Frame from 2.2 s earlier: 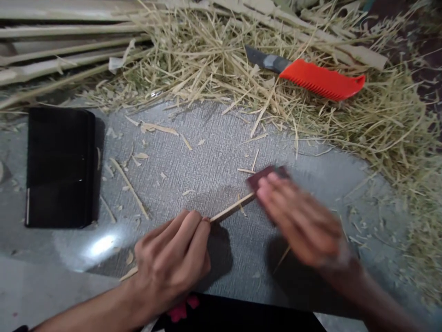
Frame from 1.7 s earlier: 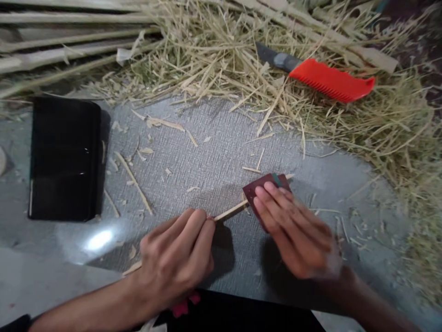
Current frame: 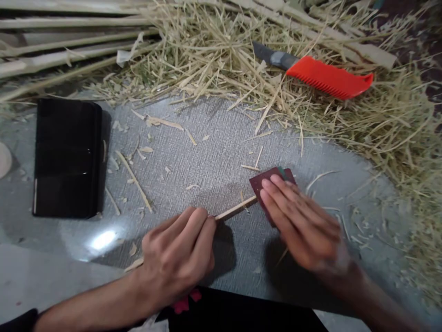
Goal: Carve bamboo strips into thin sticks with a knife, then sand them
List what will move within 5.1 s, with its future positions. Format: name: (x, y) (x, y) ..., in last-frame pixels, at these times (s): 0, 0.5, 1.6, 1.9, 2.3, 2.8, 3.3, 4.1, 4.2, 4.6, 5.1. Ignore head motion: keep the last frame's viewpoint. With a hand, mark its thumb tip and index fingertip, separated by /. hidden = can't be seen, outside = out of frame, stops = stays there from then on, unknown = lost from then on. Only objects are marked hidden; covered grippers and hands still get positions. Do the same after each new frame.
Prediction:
thin flat bamboo stick: (215, 219) (214, 206) (218, 209) (218, 213) (218, 214) (220, 214) (220, 214) (221, 216) stops
folded maroon sandpaper: (274, 191) (316, 170) (299, 164) (271, 185) (275, 185) (270, 197) (294, 181) (273, 201) (290, 188) (268, 211) (276, 196)
left hand: (202, 221)/(212, 236) (210, 212)/(216, 208) (214, 216)/(215, 220) (213, 218)/(216, 221) (213, 220)/(217, 221) (216, 218)/(219, 220) (214, 220)/(219, 222) (216, 221)/(220, 224) stops
right hand: (295, 205)/(278, 180) (331, 194)/(327, 163) (287, 203)/(268, 179) (288, 204)/(269, 182) (287, 209)/(266, 187) (290, 216)/(270, 192) (292, 218)/(271, 194) (292, 222)/(273, 198) (293, 222)/(272, 197) (292, 226)/(269, 202) (295, 221)/(272, 196)

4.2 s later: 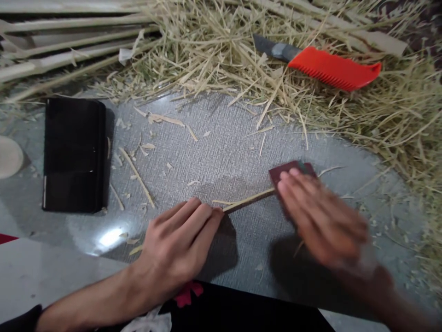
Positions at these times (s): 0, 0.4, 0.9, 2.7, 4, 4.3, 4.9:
folded maroon sandpaper: (293, 184) (269, 207) (278, 192) hidden (305, 172) (274, 191) (301, 177)
left hand: (218, 216)/(221, 218) (219, 215)/(222, 217) (219, 217)/(222, 220) (215, 206)/(223, 205) (217, 213)/(226, 212) (216, 212)/(227, 211) (218, 216)/(231, 216)

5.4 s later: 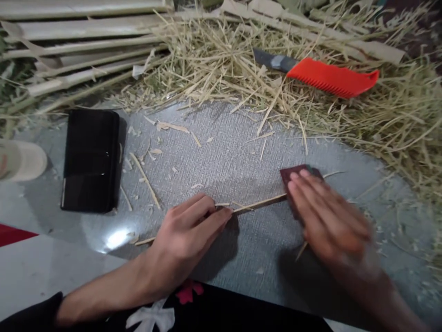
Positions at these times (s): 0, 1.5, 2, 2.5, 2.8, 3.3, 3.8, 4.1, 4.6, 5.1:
thin flat bamboo stick: (229, 213) (202, 186) (218, 222) (213, 224) (213, 225) (216, 221) stops
folded maroon sandpaper: (301, 188) hidden (294, 204) (266, 213) (277, 196) (298, 186) (266, 205) (297, 187) (293, 192) (266, 206)
left hand: (222, 218)/(231, 219) (221, 175)/(218, 180) (233, 215)/(234, 222) (235, 213)/(237, 225) (234, 212)/(234, 225) (238, 210)/(235, 223) (236, 210)/(232, 223) (237, 211)/(232, 224) (237, 211)/(231, 226) (236, 212)/(230, 227)

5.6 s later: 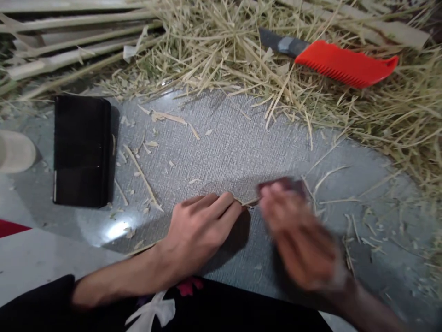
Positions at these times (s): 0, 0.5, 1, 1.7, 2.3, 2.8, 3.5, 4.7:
thin flat bamboo stick: (215, 217) (215, 220) (213, 222) (216, 220) (214, 220) (214, 219) (205, 218) (208, 218)
folded maroon sandpaper: (281, 198) (295, 189) (268, 211) (301, 189) (292, 194) (314, 186) (332, 190) (262, 199)
left hand: (234, 207)/(230, 222) (236, 210)/(230, 225) (236, 210)/(229, 226) (239, 211)/(230, 224) (238, 212)/(229, 226) (241, 211)/(229, 225) (225, 212)/(221, 221) (226, 205)/(224, 225)
right hand: (287, 228)/(266, 201) (289, 230)/(263, 203) (288, 230)/(264, 204) (292, 230)/(267, 203) (295, 225)/(270, 199) (319, 214)/(296, 187) (334, 212)/(338, 186) (281, 218)/(257, 194)

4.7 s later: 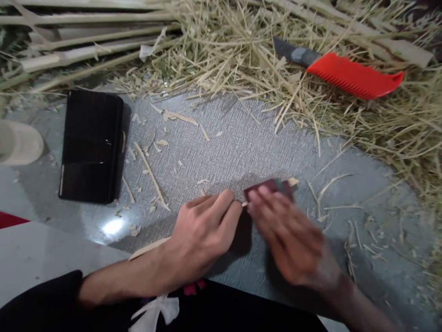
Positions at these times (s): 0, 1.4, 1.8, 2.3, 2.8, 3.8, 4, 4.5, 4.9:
thin flat bamboo stick: (215, 217) (213, 215) (213, 216) (215, 217) (217, 218) (232, 205) (236, 201) (228, 201) (226, 206)
folded maroon sandpaper: (269, 200) (321, 189) (283, 198) (288, 193) (298, 191) (280, 197) (317, 181) (305, 182) (296, 189)
left hand: (234, 205)/(231, 224) (236, 204)/(228, 222) (238, 206)/(230, 221) (239, 206)/(229, 223) (240, 207)/(232, 223) (259, 204)/(252, 211) (257, 204)/(253, 207) (251, 200)/(251, 204) (251, 198)/(249, 203)
right hand: (288, 220)/(265, 195) (302, 215)/(292, 188) (289, 219)/(268, 196) (289, 222)/(264, 198) (292, 223)/(266, 198) (298, 218)/(280, 192) (306, 209)/(289, 180) (310, 210)/(292, 182) (304, 216)/(283, 188)

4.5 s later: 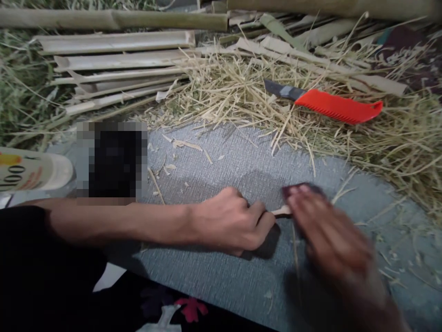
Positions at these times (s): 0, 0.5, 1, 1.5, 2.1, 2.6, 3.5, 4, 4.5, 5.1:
thin flat bamboo stick: (231, 220) (230, 225) (230, 224) (226, 223) outside (426, 210) (401, 205) (393, 216) (388, 221) (392, 213)
folded maroon sandpaper: (304, 203) (296, 210) (316, 200) (333, 201) (321, 204) (304, 199) stops
left hand: (254, 220)/(254, 223) (253, 218)/(251, 223) (251, 218)/(250, 224) (253, 207)/(247, 216) (305, 240)/(325, 206) (284, 262)/(308, 213) (285, 257)/(306, 214) (283, 254)/(305, 215) stops
right hand: (312, 231)/(290, 204) (306, 237)/(282, 209) (318, 228)/(297, 201) (325, 229)/(325, 206) (434, 173)/(427, 155) (318, 199)/(319, 202) (319, 200)/(324, 201) (320, 201)/(324, 200) (322, 200)/(325, 201) (325, 200)/(327, 200)

